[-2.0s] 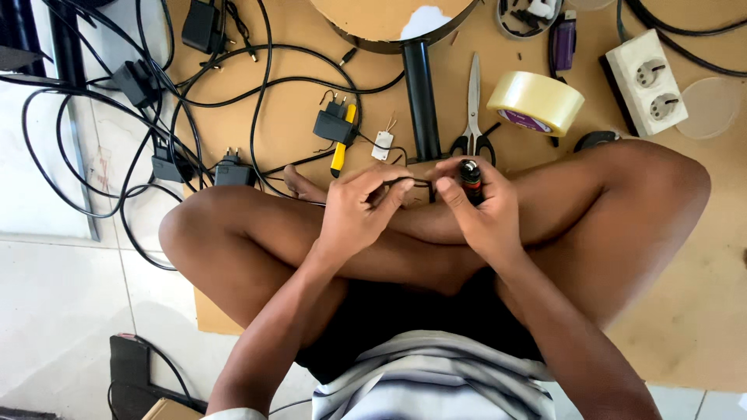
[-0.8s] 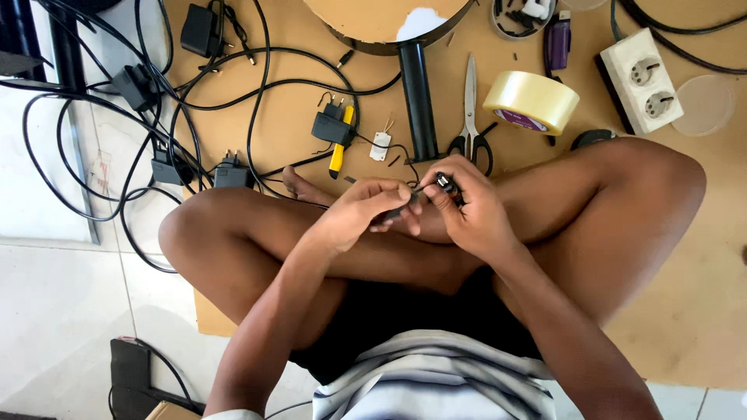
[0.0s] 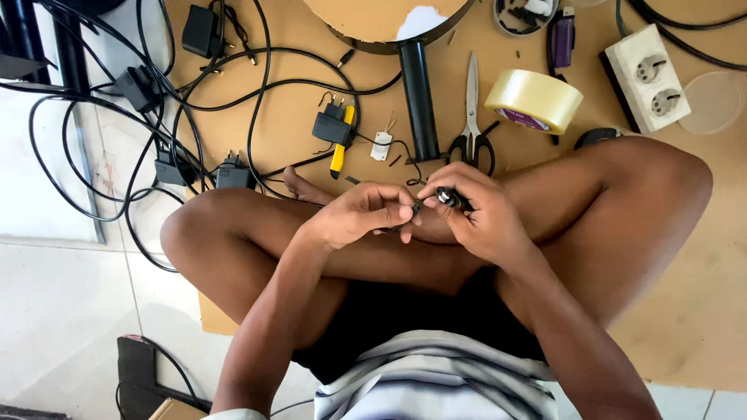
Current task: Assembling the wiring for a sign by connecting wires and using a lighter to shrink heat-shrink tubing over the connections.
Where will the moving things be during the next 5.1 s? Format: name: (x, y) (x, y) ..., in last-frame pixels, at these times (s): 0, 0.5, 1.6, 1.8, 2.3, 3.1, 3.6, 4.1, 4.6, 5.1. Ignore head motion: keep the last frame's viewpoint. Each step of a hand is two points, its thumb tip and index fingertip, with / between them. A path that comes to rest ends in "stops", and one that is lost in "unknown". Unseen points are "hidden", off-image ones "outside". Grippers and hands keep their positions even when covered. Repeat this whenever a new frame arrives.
black lighter with red and white label: (452, 199) (443, 207) (441, 192) (444, 187) (434, 203) (422, 204) (420, 204) (423, 213) (427, 212) (429, 208)
black cable with heat-shrink sleeve: (403, 218) (403, 221) (394, 215) (392, 212) (381, 204) (383, 219) (392, 211) (389, 204) stops
black power adapter with thin wire: (333, 128) (333, 128) (333, 128) (333, 128) (333, 128) (333, 128) (333, 128) (324, 127) (315, 129) (305, 130)
left hand: (413, 211)/(410, 225) (416, 210)/(413, 227) (411, 174)/(410, 201) (413, 176)/(412, 191) (400, 173)/(399, 183) (388, 191)/(392, 178) (381, 187)/(394, 175) (379, 206)/(382, 197) (372, 198)/(380, 190) (377, 194)/(381, 195)
right hand: (426, 196)/(423, 194) (430, 199)/(422, 204) (417, 186)/(412, 183) (418, 181)/(411, 174) (403, 204)/(405, 209) (386, 209)/(391, 216) (400, 205)/(390, 215) (401, 208)/(409, 199) (395, 215)/(403, 195) (394, 205)/(395, 194)

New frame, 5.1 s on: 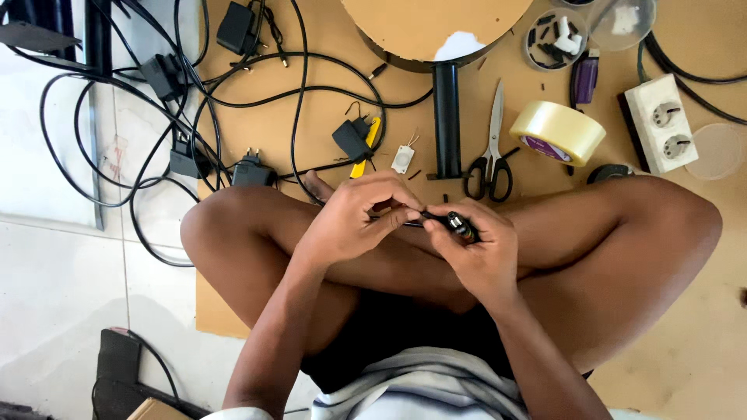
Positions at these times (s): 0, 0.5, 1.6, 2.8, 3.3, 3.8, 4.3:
black cable with heat-shrink sleeve: (430, 217) (434, 212) (424, 208) (427, 216) (427, 216) (427, 208) (432, 201)
right hand: (428, 220)/(430, 210) (440, 215)/(437, 206) (434, 210)/(431, 203) (442, 215)/(443, 211) (438, 217)/(435, 208) (437, 210)/(436, 201) (440, 203)/(440, 195)

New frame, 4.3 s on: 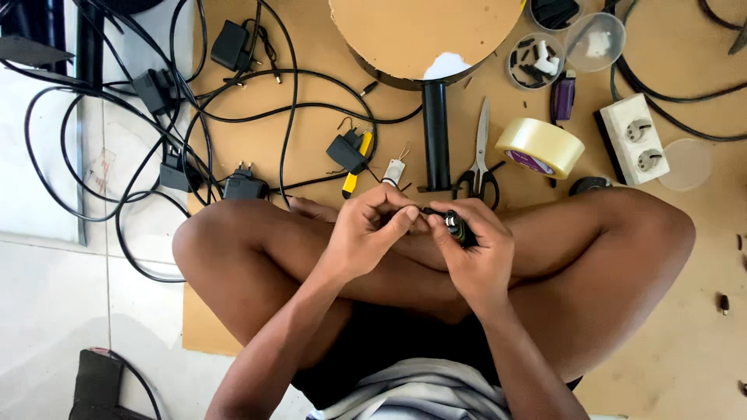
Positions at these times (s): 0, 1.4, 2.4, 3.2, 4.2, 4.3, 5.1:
black lighter with red and white label: (459, 229) (471, 215) (479, 213) (470, 213) (460, 210) (459, 211) (477, 231)
black cable with heat-shrink sleeve: (425, 211) (432, 228) (433, 242) (435, 244) (436, 221) (437, 220) (438, 233)
left hand: (418, 209)/(421, 213) (422, 211)/(433, 201) (448, 245)/(459, 199) (443, 251)/(459, 202) (447, 251)/(457, 181) (445, 250)/(457, 181) (436, 256)/(432, 173)
right hand: (433, 213)/(432, 206) (437, 214)/(439, 209) (443, 221)/(452, 217) (437, 217)/(443, 220) (458, 208)/(443, 218) (453, 213)/(444, 229) (456, 234)/(445, 217)

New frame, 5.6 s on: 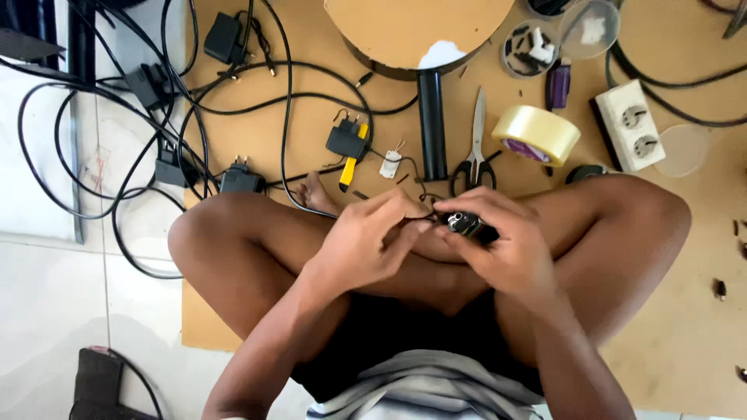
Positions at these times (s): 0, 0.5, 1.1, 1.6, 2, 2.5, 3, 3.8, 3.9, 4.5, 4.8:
black lighter with red and white label: (469, 226) (473, 230) (466, 240) (478, 225) (467, 241) (467, 241) (465, 239) (500, 202) (496, 209) (487, 217) (483, 216)
black cable with heat-shrink sleeve: (431, 218) (430, 220) (427, 222) (429, 221) (429, 219) (429, 218) (423, 219) (412, 206) stops
left hand: (426, 222)/(425, 220) (419, 222)/(417, 228) (417, 223)/(421, 216) (416, 226)/(420, 220) (415, 223)/(420, 216) (418, 219)/(419, 212) (416, 221)/(418, 215) (389, 211)/(394, 204) (394, 210)/(398, 203) (395, 205)/(399, 202) (391, 205)/(399, 205)
right hand: (438, 227)/(436, 207) (441, 222)/(440, 215) (438, 229)/(438, 221) (442, 228)/(441, 213) (442, 225)/(437, 217) (437, 224)/(434, 213) (433, 224)/(432, 219) (453, 209)/(460, 199) (450, 212)/(453, 200) (449, 200)/(445, 195) (454, 199)/(449, 197)

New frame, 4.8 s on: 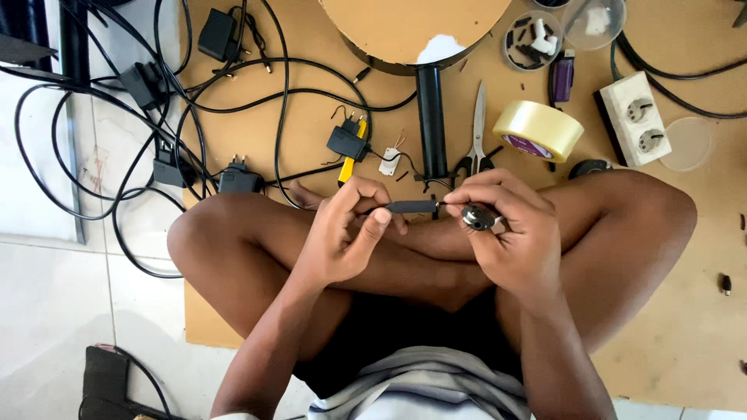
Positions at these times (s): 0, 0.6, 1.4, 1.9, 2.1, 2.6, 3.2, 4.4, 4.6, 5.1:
black lighter with red and white label: (481, 218) (472, 222) (472, 214) (479, 209) (475, 206) (463, 212) (476, 212) (477, 211) (477, 213) (468, 211)
left hand: (388, 207)/(395, 207) (391, 210)/(396, 210) (396, 208)/(393, 205) (394, 201)/(391, 194) (399, 205)/(394, 198) (429, 211)/(429, 182) (426, 213)/(426, 202) (426, 216)/(425, 207) (428, 214)/(427, 205) (420, 215)/(422, 196)
right hand: (452, 201)/(447, 199) (455, 204)/(447, 208) (476, 216)/(446, 195) (459, 192)/(455, 192) (463, 191)/(460, 190) (456, 199)/(450, 195) (443, 204)/(440, 203) (437, 212)/(442, 202) (437, 211)/(443, 204) (432, 203)/(437, 199)

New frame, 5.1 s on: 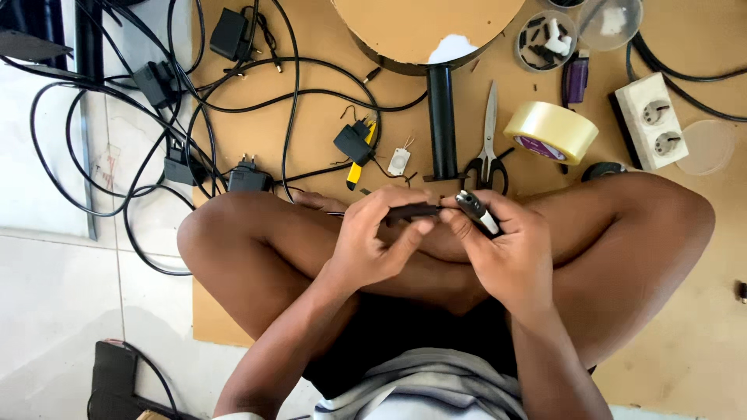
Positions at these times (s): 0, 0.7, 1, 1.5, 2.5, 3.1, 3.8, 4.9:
black lighter with red and white label: (479, 213) (474, 219) (468, 224) (480, 221) (488, 205) (515, 218) (475, 188) (464, 185)
black cable with heat-shrink sleeve: (413, 211) (419, 217) (417, 214) (419, 213) (439, 204) (430, 195) (437, 187) (412, 177)
left hand: (430, 217)/(433, 199) (432, 218)/(431, 213) (428, 215)/(428, 210) (428, 213)/(428, 211) (419, 216)/(426, 207) (413, 209)/(426, 210) (408, 207)/(420, 200) (380, 196)/(383, 191)
right hand: (443, 206)/(447, 201) (457, 209)/(455, 211) (451, 206)/(447, 214) (447, 207)/(451, 210) (461, 187)/(467, 193) (482, 200)/(486, 197) (427, 191)/(428, 180) (425, 187)/(437, 199)

